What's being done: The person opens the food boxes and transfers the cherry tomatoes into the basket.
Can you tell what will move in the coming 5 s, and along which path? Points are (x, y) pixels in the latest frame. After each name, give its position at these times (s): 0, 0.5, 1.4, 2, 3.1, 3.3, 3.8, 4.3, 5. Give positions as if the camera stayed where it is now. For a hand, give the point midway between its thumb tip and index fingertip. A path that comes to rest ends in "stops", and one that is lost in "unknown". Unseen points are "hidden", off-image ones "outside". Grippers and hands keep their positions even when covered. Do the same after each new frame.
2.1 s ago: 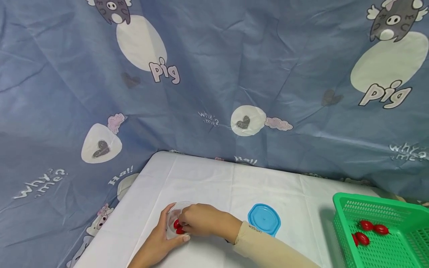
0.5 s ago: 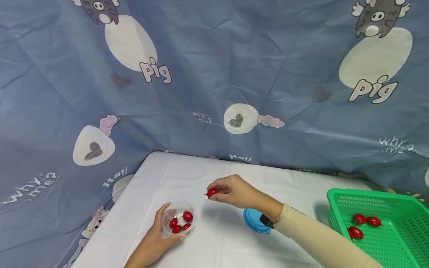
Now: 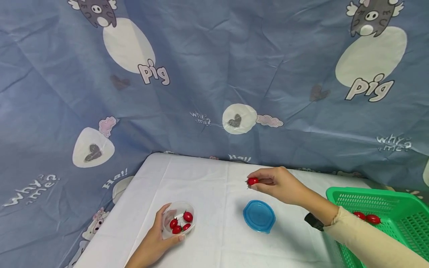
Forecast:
red cherry tomato: (253, 181) (320, 182) (345, 213) (345, 218) stops
right hand: (245, 184) (312, 183) (335, 214) (339, 218) (243, 185) (211, 198) (172, 221) (171, 224) (171, 228)

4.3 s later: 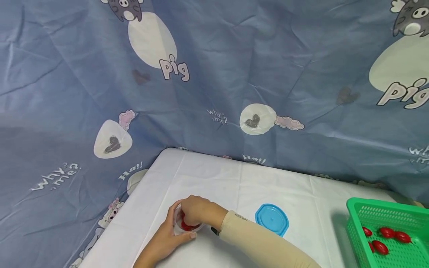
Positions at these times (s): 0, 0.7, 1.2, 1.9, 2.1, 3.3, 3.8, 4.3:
red cherry tomato: hidden hidden (194, 222) (196, 214) (204, 211) (339, 198) (384, 211) (378, 228)
right hand: (184, 221) (183, 225) (190, 231) (188, 218) (196, 215) (325, 198) (368, 210) (364, 228)

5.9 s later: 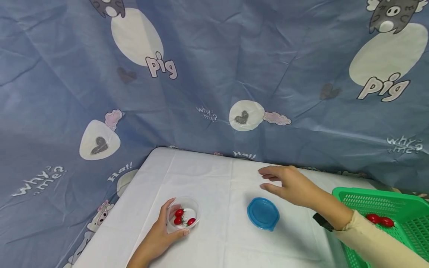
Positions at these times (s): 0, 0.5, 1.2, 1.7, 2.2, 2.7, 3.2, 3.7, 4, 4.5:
red cherry tomato: (191, 221) (191, 221) hidden hidden (180, 216) (182, 208) (186, 212) (225, 200) (259, 191) (335, 182)
right hand: (256, 180) (197, 202) (177, 223) (178, 224) (175, 222) (175, 212) (179, 215) (218, 205) (253, 193) (328, 183)

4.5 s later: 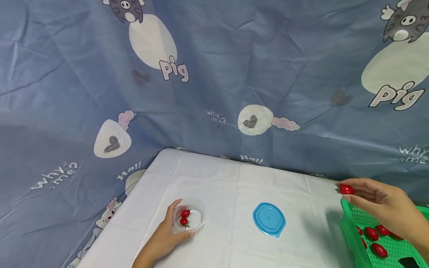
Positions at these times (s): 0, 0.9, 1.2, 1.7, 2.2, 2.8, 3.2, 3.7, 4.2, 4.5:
red cherry tomato: (346, 189) (369, 221) (363, 226) (363, 230) stops
right hand: (337, 190) (357, 224) (353, 229) (355, 229) (371, 202) (308, 180) (248, 186) (199, 208) (178, 221) (180, 226)

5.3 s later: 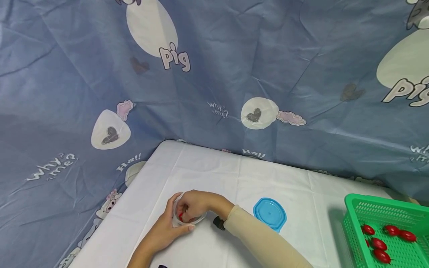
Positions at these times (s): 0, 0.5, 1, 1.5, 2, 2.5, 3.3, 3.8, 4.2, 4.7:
red cherry tomato: (181, 216) (181, 213) (188, 205) (222, 190) (271, 180) (341, 186) (375, 218) (367, 225) (365, 228) (370, 228)
right hand: (179, 219) (177, 216) (182, 208) (215, 193) (264, 183) (331, 189) (365, 218) (356, 226) (357, 231) (362, 215)

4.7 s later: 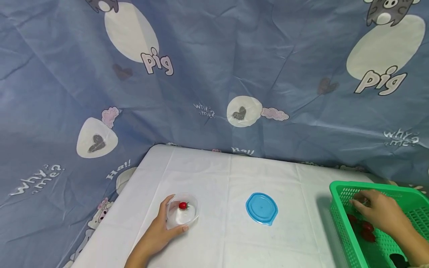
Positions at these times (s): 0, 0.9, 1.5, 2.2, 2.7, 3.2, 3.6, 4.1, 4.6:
red cherry tomato: (183, 205) (183, 205) (183, 205) (176, 216) (176, 215) (175, 216) (175, 213) (174, 210) (188, 192)
right hand: (346, 201) (238, 186) (178, 202) (174, 218) (174, 218) (175, 218) (173, 219) (170, 212) (184, 196)

